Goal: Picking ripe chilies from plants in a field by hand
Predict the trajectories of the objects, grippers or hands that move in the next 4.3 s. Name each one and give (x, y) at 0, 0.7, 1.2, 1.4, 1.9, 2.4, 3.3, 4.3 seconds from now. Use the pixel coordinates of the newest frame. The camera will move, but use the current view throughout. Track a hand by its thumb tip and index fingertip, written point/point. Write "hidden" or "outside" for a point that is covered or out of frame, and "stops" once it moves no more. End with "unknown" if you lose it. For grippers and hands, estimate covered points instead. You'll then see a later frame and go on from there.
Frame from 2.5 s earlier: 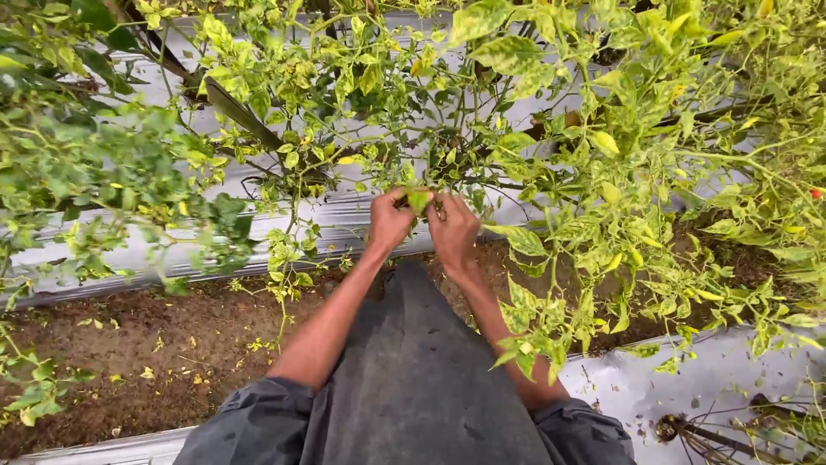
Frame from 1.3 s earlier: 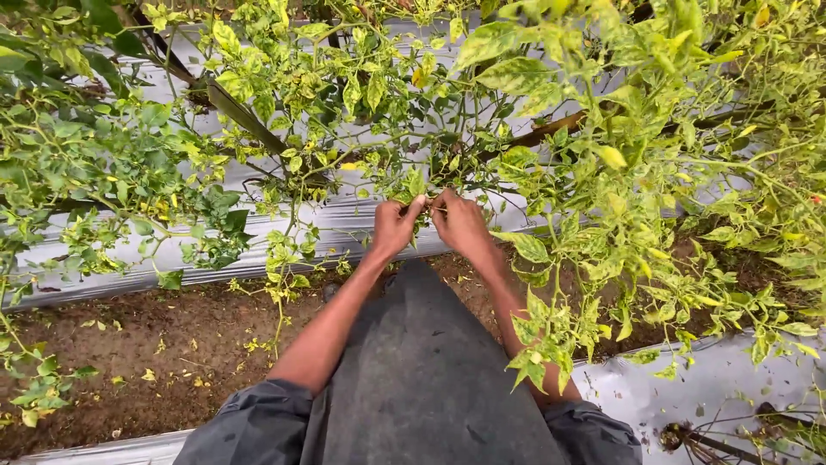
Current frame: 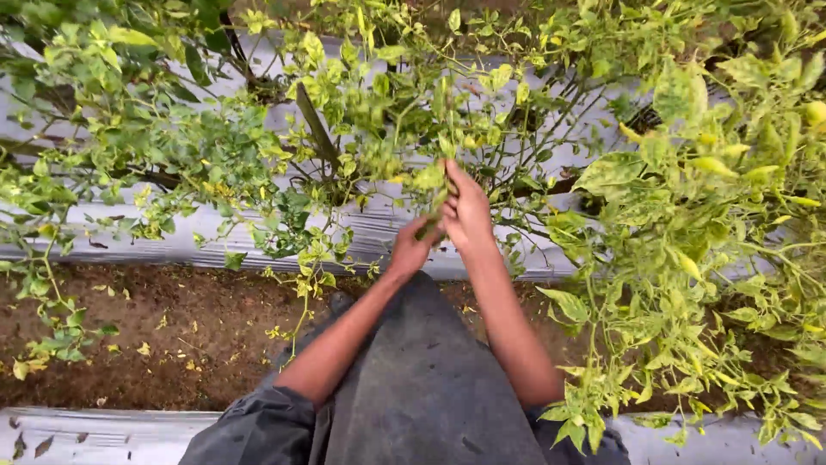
thin chili branch with small leaves: (432, 187) (461, 225) (451, 231) (450, 232) (450, 229) (448, 232) (446, 235) (446, 239)
chili branch with large mottled leaves: (381, 116) (358, 94) stops
left hand: (443, 226)/(445, 216) (456, 206)/(453, 184) (449, 211)/(449, 195) (453, 214)/(453, 200) (452, 220)/(451, 209) (451, 219)/(452, 208) (439, 208)/(435, 218) (450, 223)/(468, 215)
right hand: (454, 164)/(441, 166) (455, 235)/(450, 239) (443, 246)/(441, 246) (455, 259)/(456, 251) (444, 238)/(464, 217) (461, 228)/(462, 219) (475, 227)/(462, 217) (474, 222)/(467, 224)

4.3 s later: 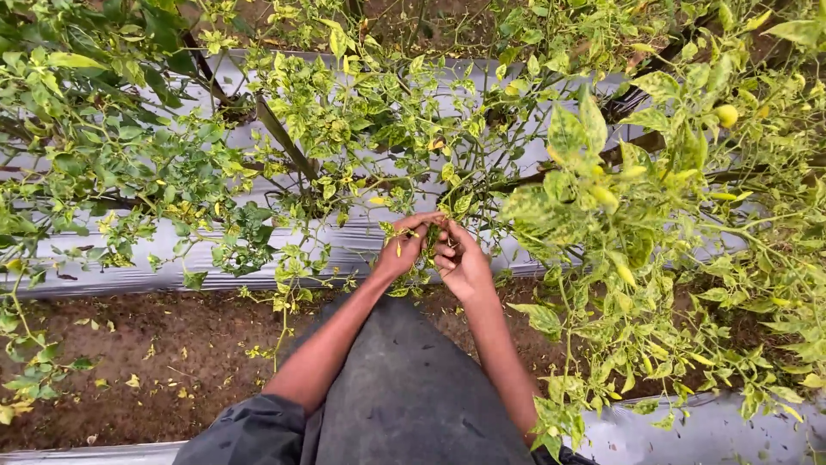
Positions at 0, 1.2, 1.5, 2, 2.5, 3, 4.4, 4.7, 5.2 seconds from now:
thin chili branch with small leaves: (423, 242) (419, 236) (426, 231) (406, 236) (426, 247) (428, 250) (414, 260) (424, 250) (424, 250)
chili branch with large mottled leaves: (316, 106) (316, 106) (316, 106) (316, 106) (322, 90) (282, 8) (338, 118) stops
left hand: (426, 225)/(443, 216) (417, 224)/(437, 209) (414, 227)/(432, 213) (376, 198)/(374, 186) (365, 104)/(346, 99) (297, 16)/(292, 6) (369, 228)/(372, 214) (381, 232)/(389, 227) (413, 267)/(418, 264)
right hand: (450, 222)/(443, 225) (454, 230)/(446, 225) (454, 218)/(450, 205) (428, 238)/(421, 233) (443, 272)/(445, 247) (451, 272)/(446, 244) (420, 278)/(425, 240) (413, 302)/(415, 248) (457, 258)/(457, 241)

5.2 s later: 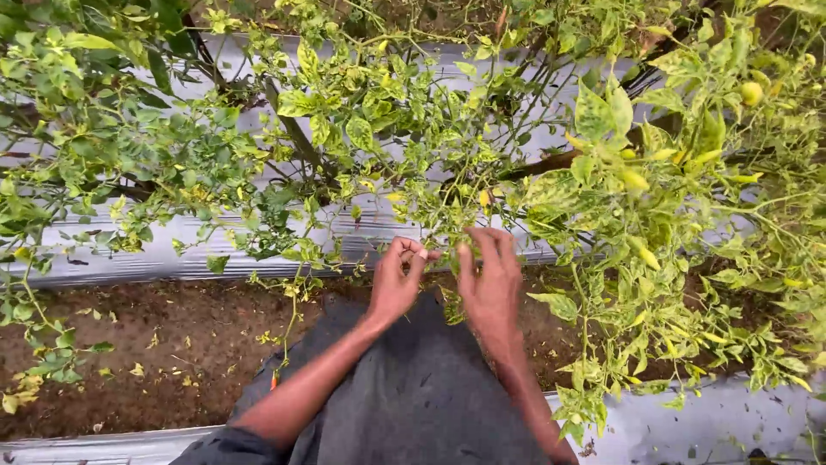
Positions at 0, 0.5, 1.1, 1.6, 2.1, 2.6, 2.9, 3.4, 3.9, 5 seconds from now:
thin chili branch with small leaves: (444, 245) (437, 249) (436, 251) (436, 251) (436, 251) (436, 251) (436, 251) (436, 251) (436, 251) (429, 256)
left hand: (422, 256)/(427, 253) (415, 255)/(417, 253) (412, 256)/(415, 256) (406, 257)/(408, 256) (408, 256)/(410, 256) (411, 266)/(420, 260) (414, 269)/(418, 260) (410, 269)/(417, 263) (414, 251)/(413, 256) (441, 201)/(436, 167)
right hand: (466, 246)/(466, 229) (435, 251)/(427, 242) (464, 208)/(429, 220) (467, 202)/(458, 192) (460, 200)/(452, 196) (465, 195)/(462, 195) (459, 209)/(445, 203) (450, 217)/(454, 206) (448, 206)/(435, 176) (444, 255)/(430, 226)

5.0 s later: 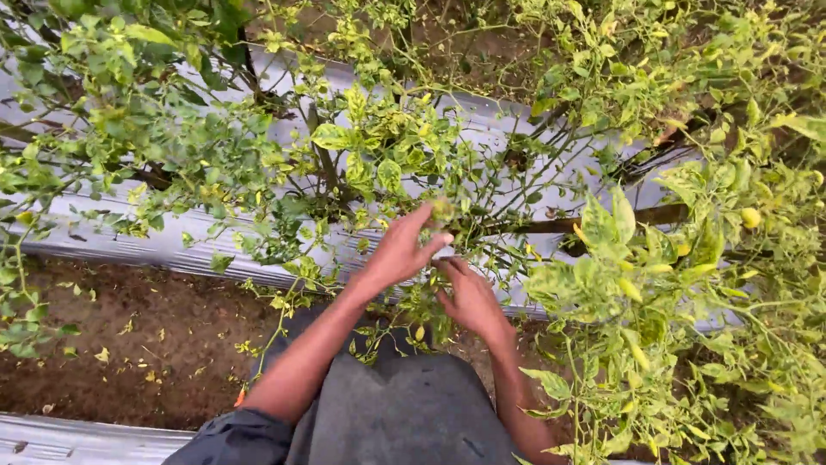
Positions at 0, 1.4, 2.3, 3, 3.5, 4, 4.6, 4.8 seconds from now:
thin chili branch with small leaves: (423, 294) (473, 258) (478, 261) (439, 274) (442, 311) stops
chili branch with large mottled leaves: (374, 145) (374, 145) (374, 145) (374, 145) (385, 151) (384, 223) (419, 245) (425, 242)
left hand: (445, 245)/(446, 212) (464, 262)/(462, 251) (456, 266)/(455, 260) (380, 223)/(386, 208) (414, 193)/(384, 184) (395, 251)/(396, 274) (439, 279)/(429, 290) (452, 282)/(430, 264)
right hand: (438, 296)/(430, 266) (438, 268)/(452, 268) (481, 266)/(470, 254) (426, 260)/(424, 260) (429, 290)/(425, 286) (427, 273)/(424, 261) (450, 268)/(458, 248) (447, 267)/(458, 247)

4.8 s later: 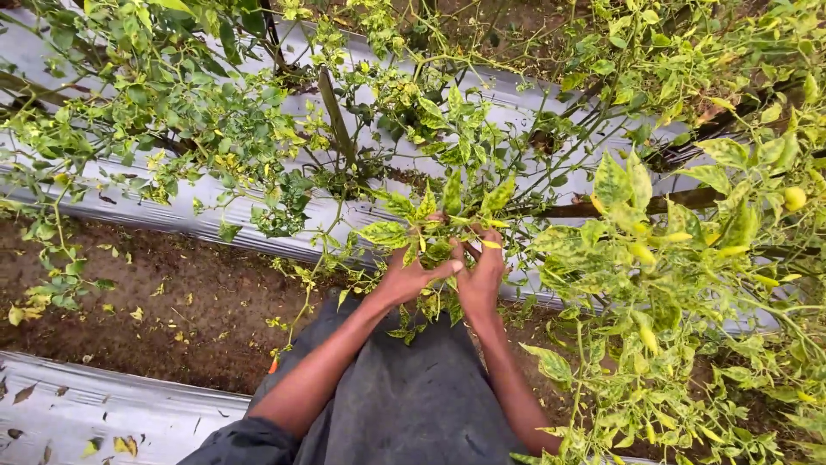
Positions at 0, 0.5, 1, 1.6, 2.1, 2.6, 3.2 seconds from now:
chili branch with large mottled leaves: (436, 220) (441, 221) (451, 229) (461, 226) (425, 215) (405, 239) (372, 240)
left hand: (462, 261)/(442, 242) (457, 270)/(436, 226) (443, 268)/(447, 238) (439, 275)/(442, 228) (438, 261)/(422, 288) (433, 276)/(432, 279) (356, 300)/(337, 272)
right hand: (459, 246)/(471, 227) (489, 270)/(492, 272) (455, 245)/(460, 232) (465, 254)/(466, 227) (486, 230)/(494, 207) (428, 242)/(429, 227) (403, 250)/(401, 229)

